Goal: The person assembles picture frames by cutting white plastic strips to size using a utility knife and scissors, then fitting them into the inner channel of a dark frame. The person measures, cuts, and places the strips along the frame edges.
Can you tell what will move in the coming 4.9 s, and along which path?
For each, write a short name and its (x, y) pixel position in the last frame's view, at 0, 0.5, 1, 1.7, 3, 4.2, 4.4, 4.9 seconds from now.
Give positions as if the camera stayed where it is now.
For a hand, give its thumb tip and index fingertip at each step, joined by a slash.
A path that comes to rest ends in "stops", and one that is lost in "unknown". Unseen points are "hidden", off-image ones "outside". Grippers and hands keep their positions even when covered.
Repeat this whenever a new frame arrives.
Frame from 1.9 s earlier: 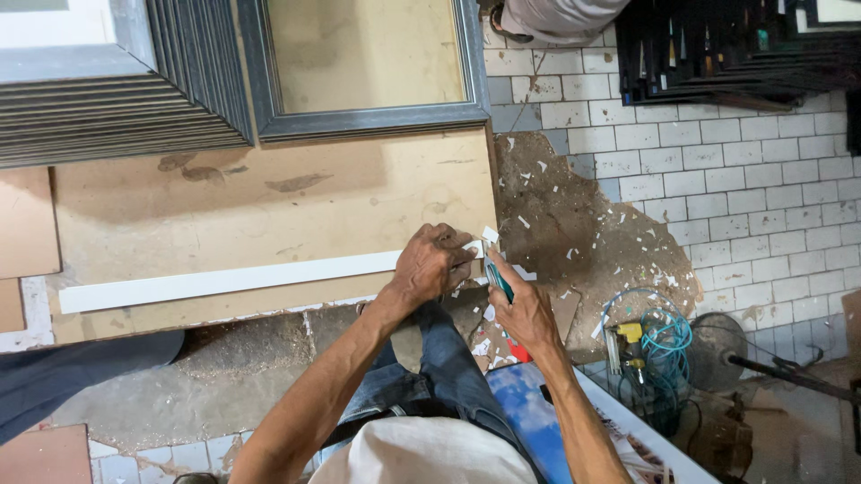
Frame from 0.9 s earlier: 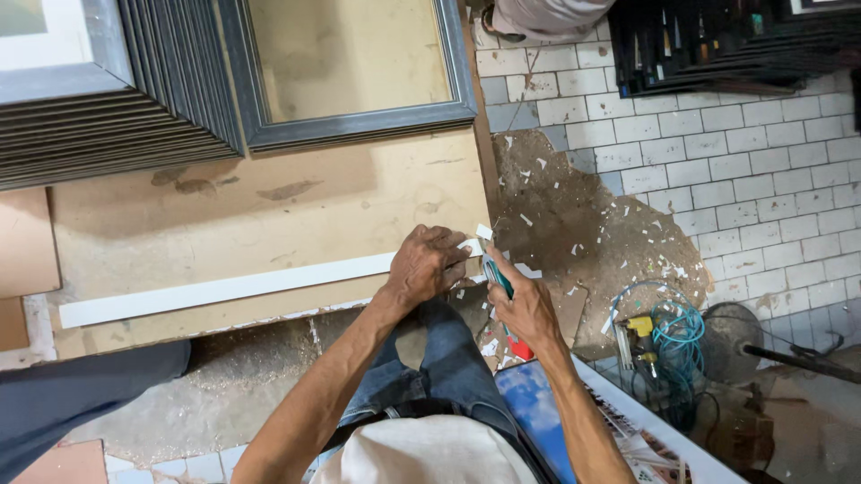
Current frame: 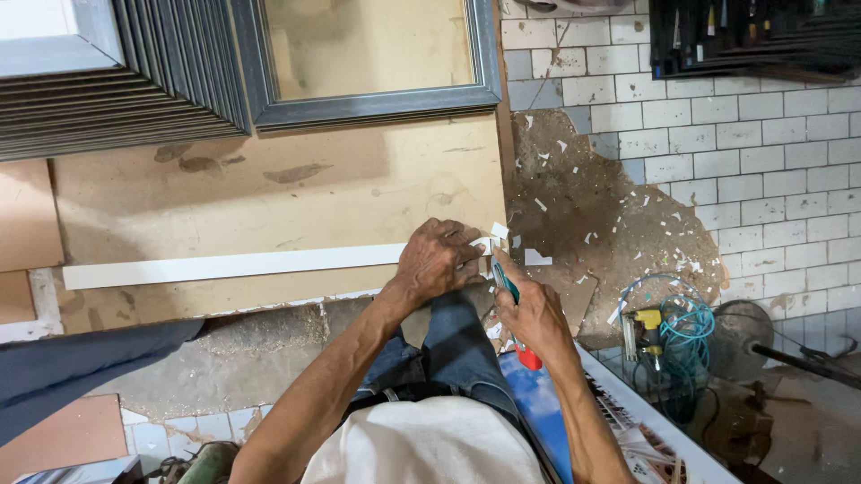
teal and red utility knife: (509, 289) (521, 304) (512, 287) (533, 320) (518, 327) (516, 296) (508, 290) (506, 324)
right hand: (505, 295)/(499, 251) (512, 305)/(519, 261) (507, 291)/(502, 246) (520, 314)/(519, 267) (503, 323)/(503, 274) (512, 301)/(517, 255) (500, 292)/(501, 250) (499, 320)/(499, 279)

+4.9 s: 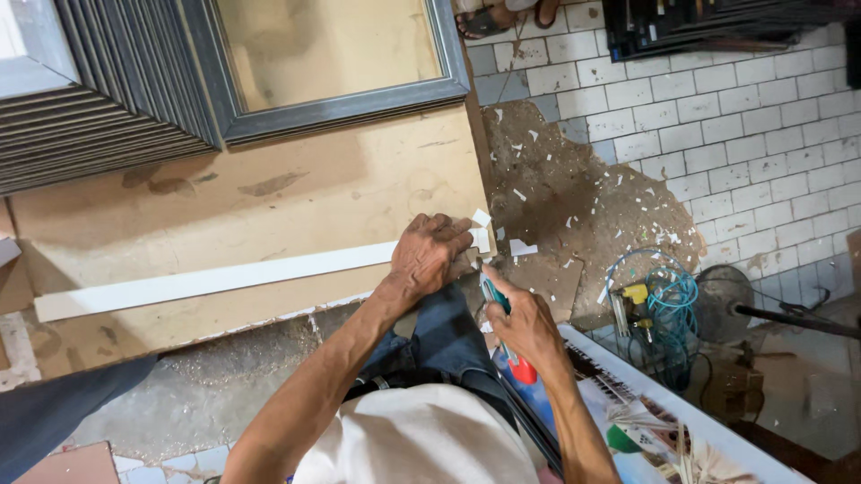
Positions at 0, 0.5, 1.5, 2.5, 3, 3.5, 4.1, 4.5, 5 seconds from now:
teal and red utility knife: (500, 304) (501, 270) (501, 277) (529, 244) (381, 134) stops
bundle of white plastic strips: (258, 272) (254, 261) (256, 263) (256, 261) (248, 272) (397, 247) (262, 257) (325, 265) (331, 264)
left hand: (468, 264)/(467, 238) (468, 259)/(469, 233) (470, 260)/(468, 236) (459, 255)/(467, 223) (462, 256)/(464, 223) (441, 232)/(446, 198) (442, 252)/(448, 226) (467, 257)/(473, 234) (462, 289)/(459, 251)
right hand: (493, 300)/(488, 260) (493, 274)/(490, 231) (497, 283)/(495, 239) (516, 239)/(527, 209) (434, 187)/(424, 152) (466, 245)/(454, 227) (472, 244)/(470, 232) (500, 240)/(495, 231) (502, 280)/(489, 265)

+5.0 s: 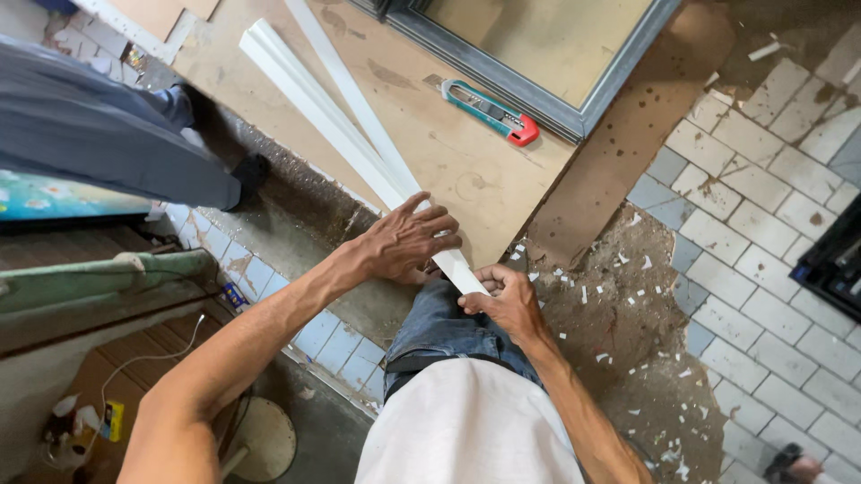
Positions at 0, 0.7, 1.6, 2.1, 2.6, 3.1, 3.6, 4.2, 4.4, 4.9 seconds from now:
bundle of white plastic strips: (363, 159) (368, 170) (606, 167) outside outside outside outside outside outside outside
left hand: (428, 270)/(453, 242) (448, 284)/(467, 262) (735, 221)/(766, 189) outside outside outside outside outside outside outside
right hand: (463, 297)/(468, 280) (479, 307)/(490, 288) (811, 235)/(786, 194) outside outside outside outside outside outside outside

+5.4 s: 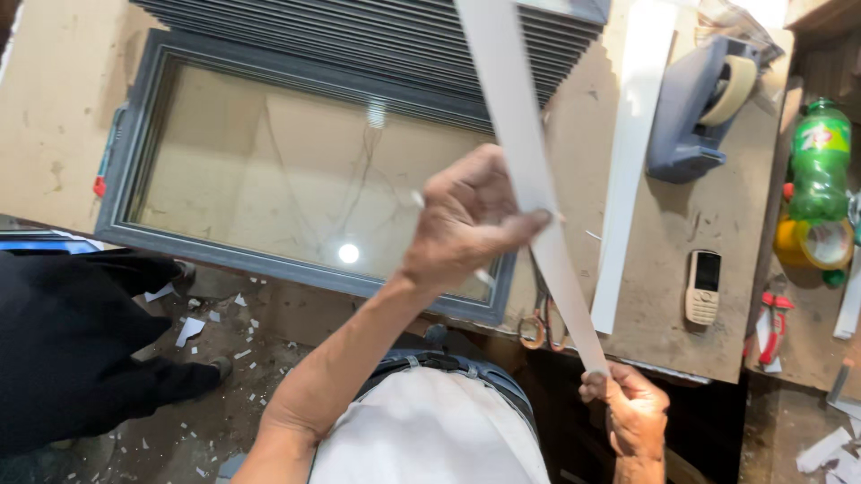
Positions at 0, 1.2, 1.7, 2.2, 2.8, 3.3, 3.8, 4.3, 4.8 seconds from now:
single white plastic strip: (525, 148) (342, 93) (330, 86) (345, 83) stops
single white plastic strip: hidden hidden hidden hidden (632, 187) (621, 152) (322, 150) (339, 244) (293, 241)
left hand: (539, 219)/(535, 183) (241, 77)/(208, 64) (240, 72)/(191, 44) (403, 205)/(392, 174) (456, 289)/(466, 265) (581, 270)/(580, 272) (82, 20)/(109, 12) (200, 225)/(161, 209) (171, 230)/(137, 214)
right hand: (596, 375)/(594, 365) (539, 245)/(561, 238) (583, 312)/(606, 308) (598, 301)/(616, 300) (602, 309)/(620, 316) (565, 313)/(555, 305) (577, 292)/(576, 290) (526, 267)/(530, 266) (499, 291)/(512, 279)

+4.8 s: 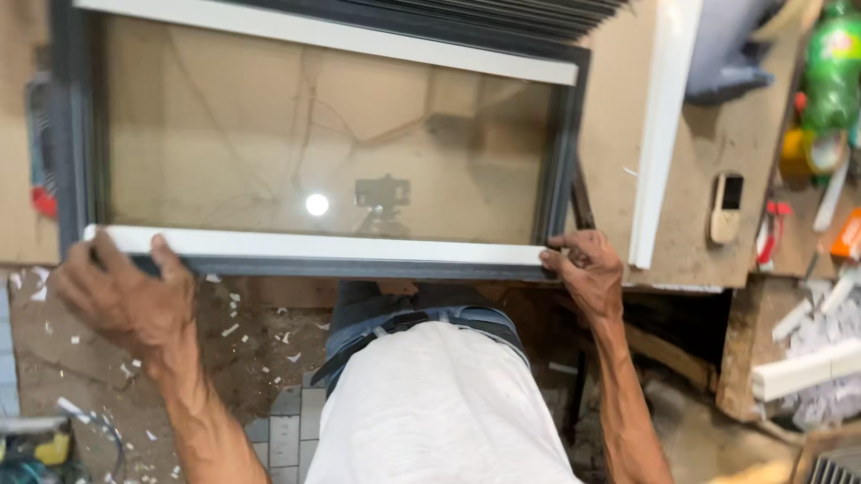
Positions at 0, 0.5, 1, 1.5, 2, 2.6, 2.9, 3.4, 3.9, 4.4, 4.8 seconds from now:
single white plastic strip: (330, 36) (330, 36) (330, 36) (330, 36) (330, 36) (330, 36) (385, 46) (370, 40) (373, 42) (373, 42) (359, 37)
single white plastic strip: (323, 247) (335, 253) (338, 252) (345, 252) (344, 248) (381, 244) (369, 247) (347, 245) (361, 234) (369, 149) (357, 49)
left hand: (164, 256)/(117, 247) (146, 273)/(132, 255) (168, 258)/(139, 244) (199, 246)/(140, 236) (181, 251)/(125, 244) (539, 269)/(541, 248) (508, 267)/(508, 249) (521, 267)/(518, 247) (521, 240)/(528, 230) (536, 179)/(538, 153) (517, 97)/(517, 62)
right hand: (549, 263)/(560, 248) (548, 261)/(558, 250) (528, 275)/(536, 250) (529, 273)/(533, 250) (536, 260)/(535, 247) (561, 265)/(569, 245) (492, 134)/(520, 76) (454, 123)/(500, 67) (624, 214)/(637, 198) (578, 181)/(577, 172) (585, 90)/(591, 69)

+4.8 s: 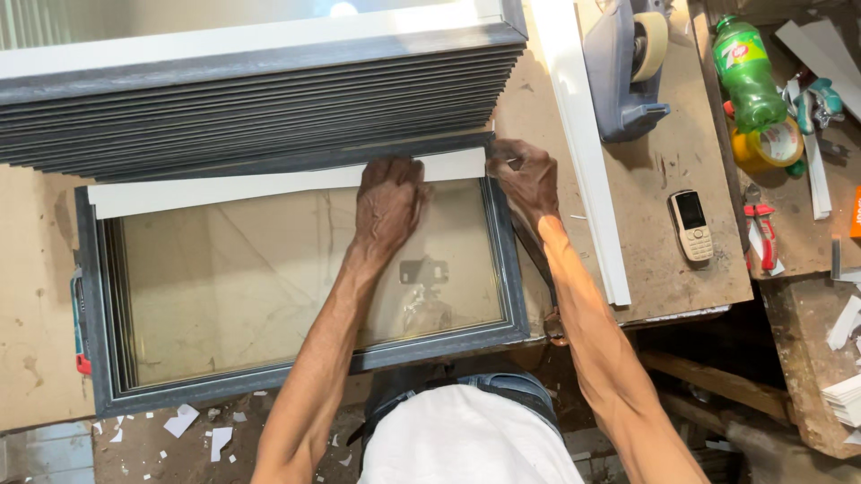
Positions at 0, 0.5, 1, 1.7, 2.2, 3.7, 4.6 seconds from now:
single white plastic strip: (285, 179) (337, 247) (341, 255) (371, 285) (368, 319) (376, 314) (387, 308)
single white plastic strip: (288, 187) (337, 256) (339, 246) (369, 294) (373, 330) (378, 325) (399, 317)
large metal scissors: (543, 276) (543, 276) (543, 276) (543, 276) (543, 276) (599, 322) (612, 313)
left hand: (429, 185)/(419, 158) (467, 242)/(474, 210) (499, 235)/(502, 210) (530, 244)/(528, 226) (538, 260)/(538, 258) (554, 273)/(557, 265) (555, 282)/(561, 272)
right hand: (495, 160)/(496, 141) (516, 233)/(522, 204) (523, 228)/(528, 199) (552, 243)/(559, 226) (557, 260)/(562, 248) (546, 383)/(573, 342) (545, 362)/(578, 346)

